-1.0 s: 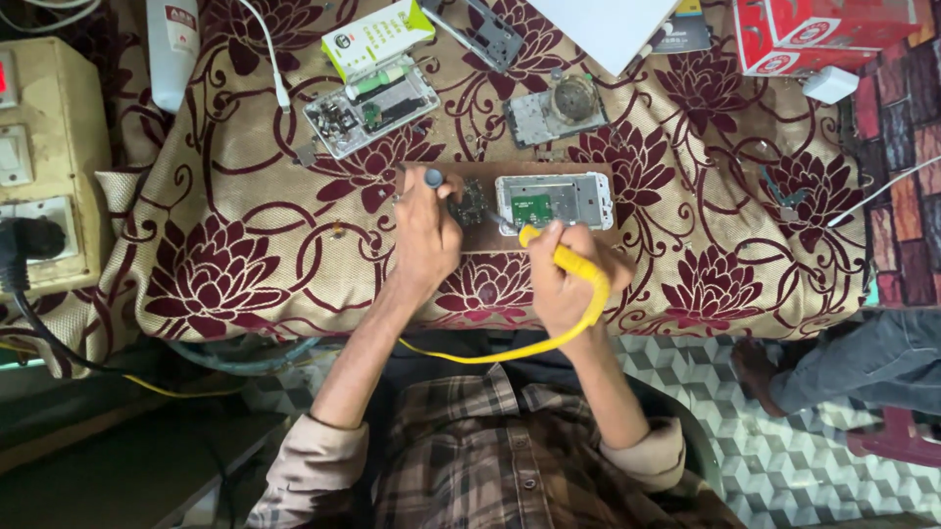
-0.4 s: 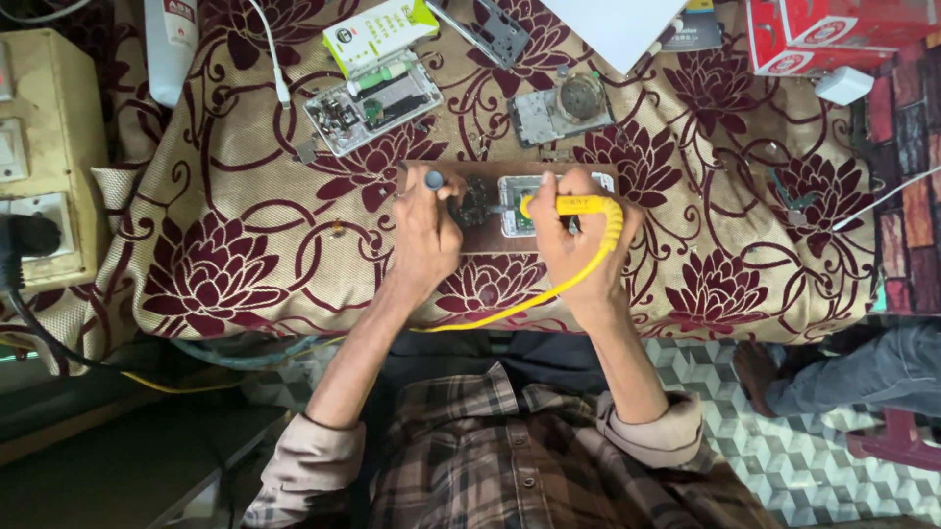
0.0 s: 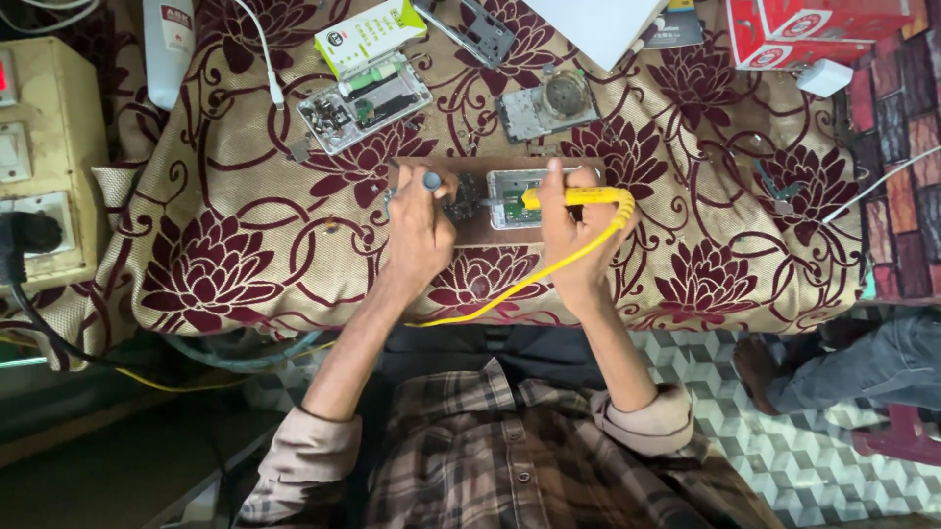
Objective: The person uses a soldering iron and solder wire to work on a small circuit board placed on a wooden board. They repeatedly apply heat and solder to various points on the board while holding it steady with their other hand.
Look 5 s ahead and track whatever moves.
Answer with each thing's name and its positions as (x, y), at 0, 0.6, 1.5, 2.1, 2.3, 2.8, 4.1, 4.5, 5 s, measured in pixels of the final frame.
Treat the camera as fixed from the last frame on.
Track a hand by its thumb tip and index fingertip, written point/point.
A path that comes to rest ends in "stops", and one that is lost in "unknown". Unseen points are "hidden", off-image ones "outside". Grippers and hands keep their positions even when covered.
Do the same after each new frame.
yellow soldering iron: (556, 197) (570, 224) (579, 223) (578, 222) (577, 221) (570, 220) (578, 219) (578, 219) (562, 202)
right hand: (551, 169)/(551, 196) (598, 205)/(568, 211) (609, 205)/(577, 211) (609, 203)/(576, 210) (609, 201)/(576, 208) (603, 201)/(569, 209) (612, 201)/(576, 209) (610, 202)/(575, 208) (574, 171)/(573, 202)

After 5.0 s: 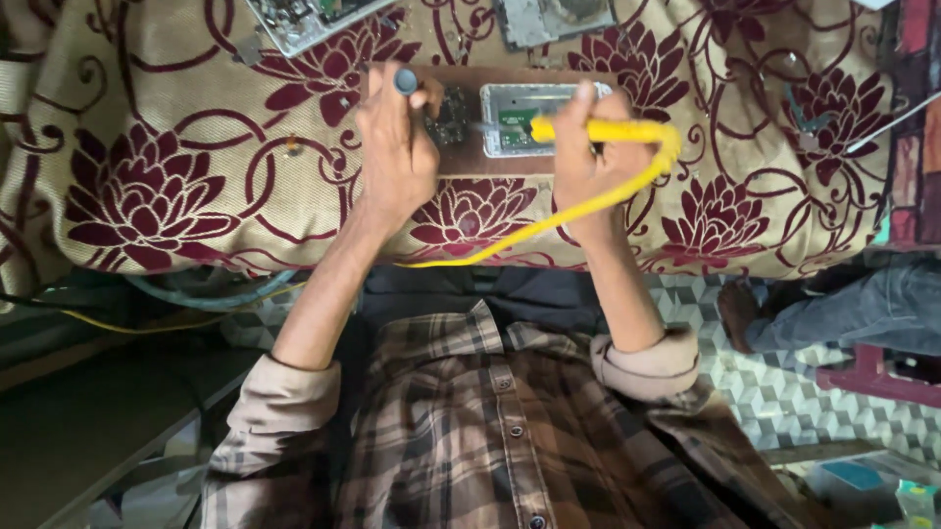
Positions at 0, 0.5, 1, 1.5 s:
yellow soldering iron: (565, 131) (569, 70) (572, 68) (622, 157)
screwdriver with blue-grey cap: (406, 84) (398, 80) (378, 70) (353, 61)
left hand: (409, 119)/(421, 101) (403, 107)/(417, 96) (388, 70)/(404, 71) (368, 60)/(383, 69)
right hand: (580, 93)/(576, 131) (579, 31)/(574, 82) (595, 29)/(578, 76) (650, 140)/(617, 148)

